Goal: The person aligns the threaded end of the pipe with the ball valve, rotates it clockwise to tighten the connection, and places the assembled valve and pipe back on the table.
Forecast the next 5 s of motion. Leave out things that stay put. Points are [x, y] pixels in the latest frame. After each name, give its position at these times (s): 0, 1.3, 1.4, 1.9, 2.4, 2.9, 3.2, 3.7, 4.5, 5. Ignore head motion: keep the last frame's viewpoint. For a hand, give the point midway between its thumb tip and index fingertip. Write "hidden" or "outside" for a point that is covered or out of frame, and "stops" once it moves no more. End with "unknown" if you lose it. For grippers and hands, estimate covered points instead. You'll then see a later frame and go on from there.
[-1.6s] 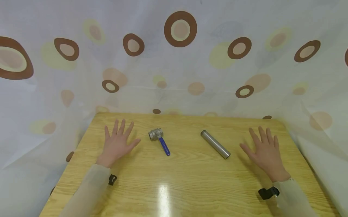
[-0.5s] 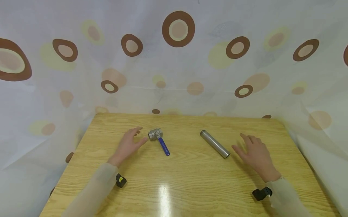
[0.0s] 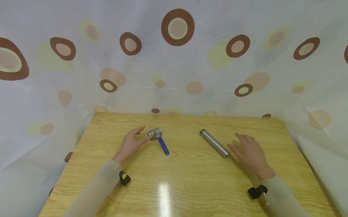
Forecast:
steel ball valve with blue handle: [157, 135] [157, 135] [157, 135] [157, 135] [157, 135] [156, 135] [156, 134] [157, 135] [161, 138] [164, 141]
left hand: [152, 131] [159, 133] [160, 133] [159, 133] [160, 133] [159, 133] [159, 132] [160, 132] [164, 136] [167, 138]
right hand: [234, 139] [224, 144] [223, 145] [222, 147] stops

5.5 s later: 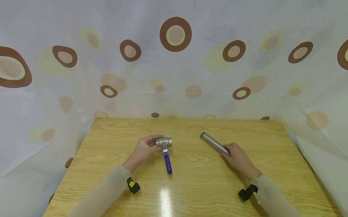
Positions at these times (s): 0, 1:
right hand: [223, 149] [229, 139]

